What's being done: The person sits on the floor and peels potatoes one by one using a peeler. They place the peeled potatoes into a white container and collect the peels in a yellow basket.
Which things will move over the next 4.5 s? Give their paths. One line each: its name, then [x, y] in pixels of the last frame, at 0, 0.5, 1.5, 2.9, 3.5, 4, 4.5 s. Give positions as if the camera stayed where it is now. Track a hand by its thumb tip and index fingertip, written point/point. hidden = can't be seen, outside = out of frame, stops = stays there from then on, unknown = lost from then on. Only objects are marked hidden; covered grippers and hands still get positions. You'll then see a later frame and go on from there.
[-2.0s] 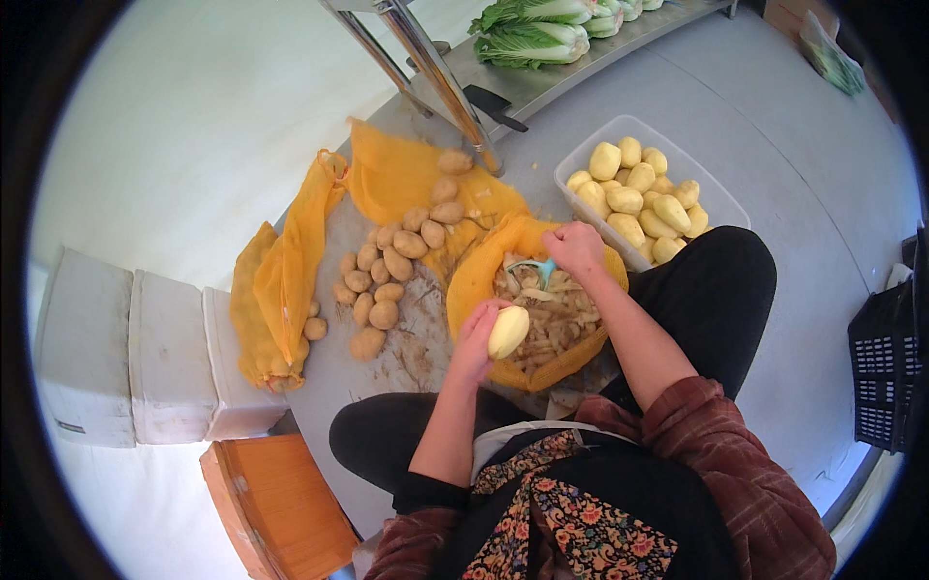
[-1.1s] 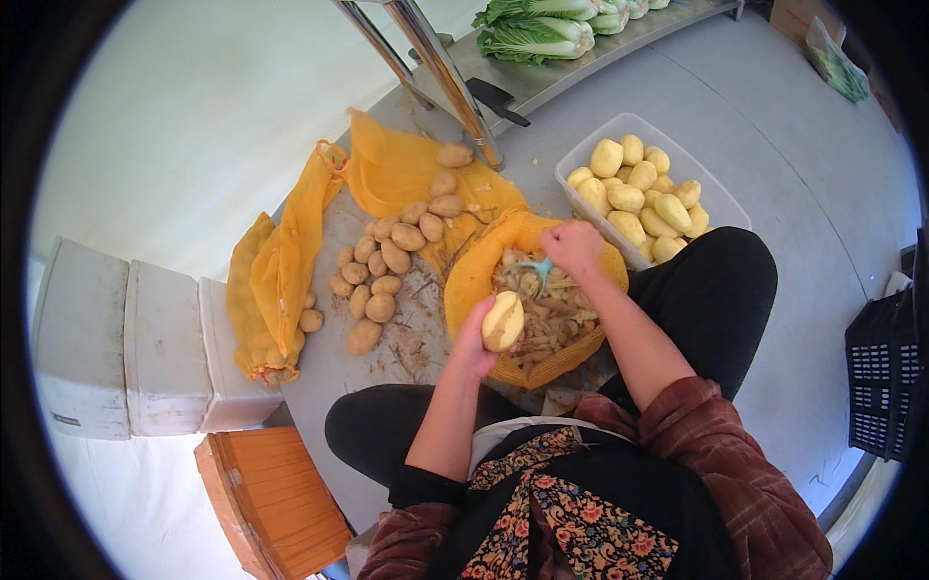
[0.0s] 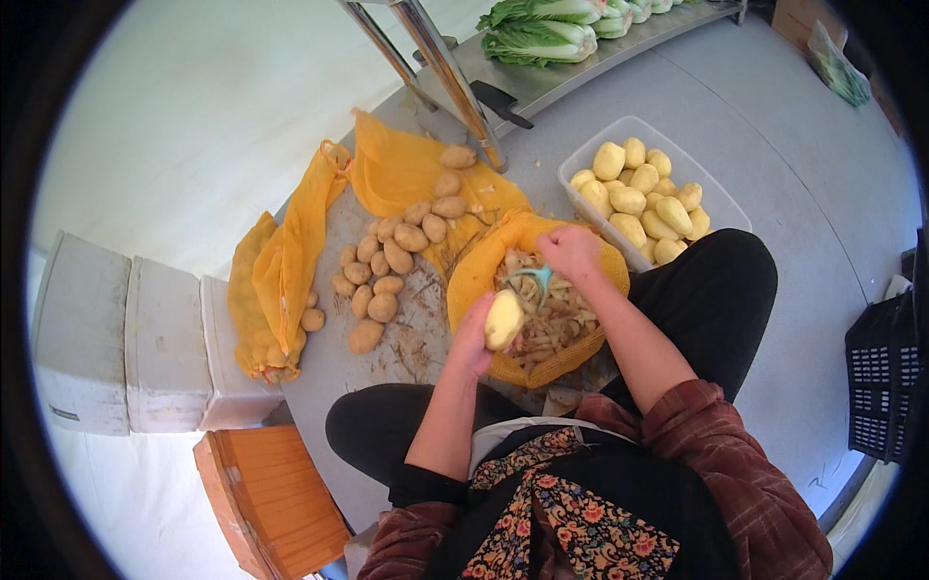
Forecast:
turquoise peeler: [537, 275] [529, 280] [521, 291] [529, 284] [535, 277] [544, 269] [529, 291]
smaller potato: [504, 319] [478, 296] [502, 307] [500, 315] [502, 309] [499, 315] [492, 304]
left hand: [484, 294]/[511, 302] [460, 290]/[476, 282] [474, 291]/[490, 289] [479, 290]/[500, 296] [506, 302]/[513, 293] [529, 339]/[511, 299] [516, 322]/[501, 291]

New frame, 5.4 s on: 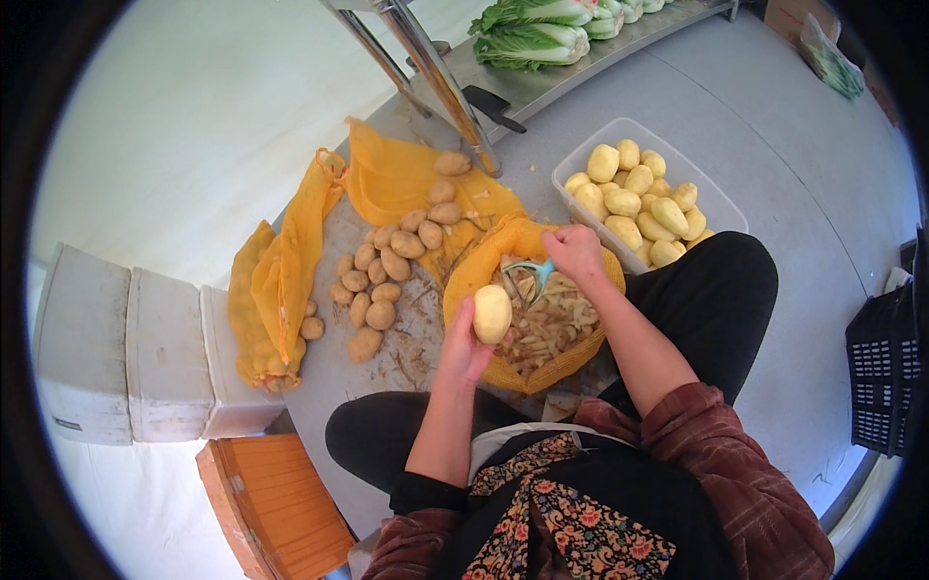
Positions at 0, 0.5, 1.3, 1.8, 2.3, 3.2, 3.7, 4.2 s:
turquoise peeler: [539, 270] [525, 291] [542, 304] [534, 306] [532, 308] [519, 291] [526, 280] [534, 275]
smaller potato: [492, 313] [499, 320] [643, 218] stops
large oval potato: [406, 244] [406, 244] [406, 244] [406, 244] [414, 252] [419, 278] [492, 326] [506, 342]
left hand: [466, 298]/[487, 294] [475, 298]/[497, 296] [544, 212]/[557, 206] [460, 230]/[461, 229] [415, 251]/[404, 241] [414, 267]/[412, 261] [469, 299]/[502, 298] [482, 314]/[511, 309]
right hand: [545, 233]/[553, 249] [526, 245]/[535, 258] [537, 272]/[542, 272] [535, 271]/[550, 282] [530, 274]/[547, 286] [519, 257]/[537, 274] [523, 239]/[537, 256] [535, 242]/[544, 251]

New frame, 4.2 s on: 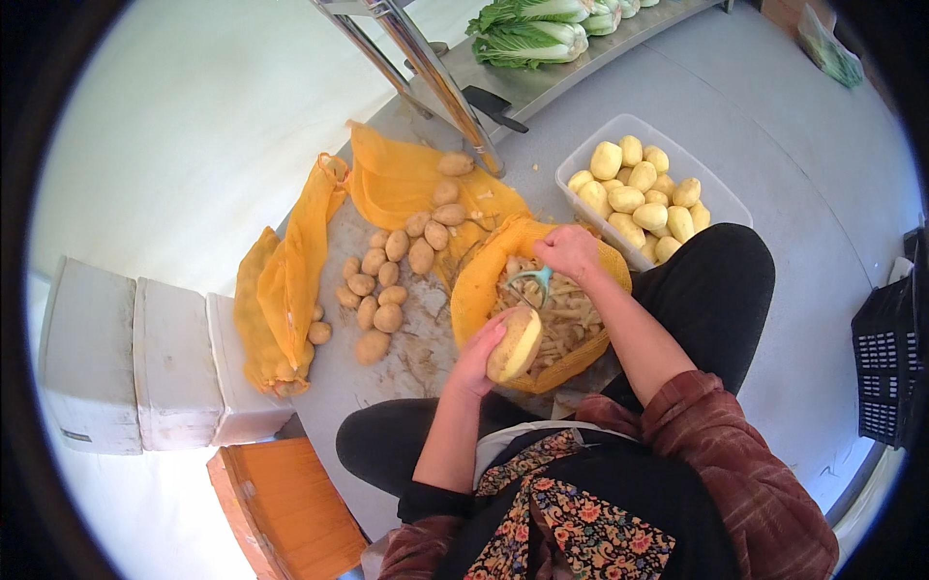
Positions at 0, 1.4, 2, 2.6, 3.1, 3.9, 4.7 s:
turquoise peeler: [540, 275] [541, 266] [546, 263] [542, 279] [532, 302] [544, 276] [550, 268]
large oval potato: [514, 344] [506, 330] [499, 329] [508, 335] [511, 330] [510, 336] [511, 341]
right hand: [540, 242]/[549, 251] [539, 242]/[547, 254] [551, 234]/[558, 244] [537, 249]/[546, 262] [519, 267]/[530, 274] [541, 245]/[549, 258] [551, 237]/[559, 246]

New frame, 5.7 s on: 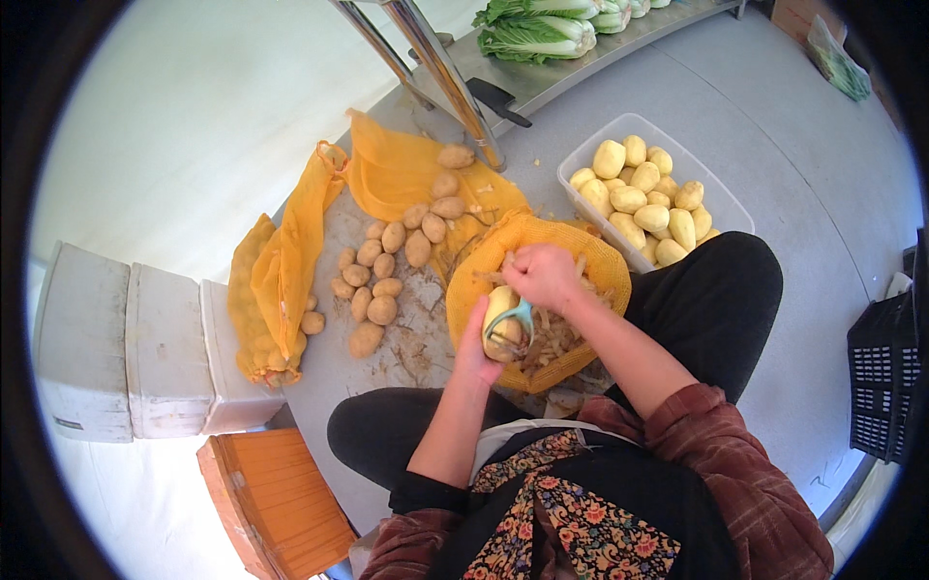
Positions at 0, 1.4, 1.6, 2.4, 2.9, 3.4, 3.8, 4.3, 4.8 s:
turquoise peeler: [520, 312] [537, 280] [520, 306] [529, 309] [546, 265] [552, 261] [524, 316] [524, 322] [553, 259]
left hand: [477, 298]/[506, 294] [473, 301]/[508, 300] [483, 301]/[509, 298] [489, 304]/[503, 298] [480, 301]/[502, 300] [490, 307]/[509, 303] [481, 302]/[500, 299] [482, 302]/[502, 301] [489, 318]/[494, 301]
right hand: [509, 268]/[521, 276] [539, 242]/[543, 251] [511, 268]/[519, 274] [513, 269]/[526, 276] [550, 230]/[559, 240] [558, 229]/[563, 237] [519, 264]/[531, 271] [508, 278]/[520, 280] [564, 228]/[568, 237]

